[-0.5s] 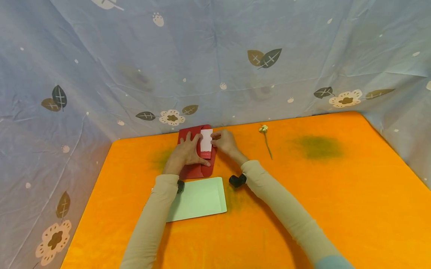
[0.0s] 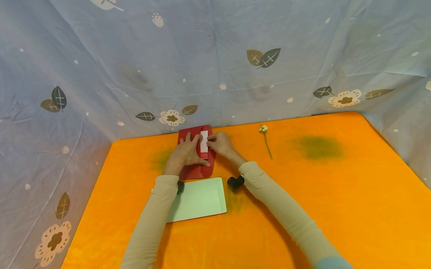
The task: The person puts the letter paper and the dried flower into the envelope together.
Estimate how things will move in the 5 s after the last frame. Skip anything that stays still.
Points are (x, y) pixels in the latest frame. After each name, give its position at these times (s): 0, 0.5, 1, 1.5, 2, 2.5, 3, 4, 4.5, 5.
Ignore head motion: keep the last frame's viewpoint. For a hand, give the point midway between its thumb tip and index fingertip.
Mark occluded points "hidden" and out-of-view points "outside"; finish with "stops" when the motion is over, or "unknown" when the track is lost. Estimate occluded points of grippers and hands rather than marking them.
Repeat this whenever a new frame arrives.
dried flower with stem: (266, 140) (266, 140) (266, 140) (266, 140) (266, 140) (265, 138) (247, 136) (210, 135) (207, 137) (202, 143)
right hand: (208, 140) (204, 138) (206, 136) (222, 135) (264, 134) (265, 142) (247, 135) (210, 133) (208, 136) (203, 143)

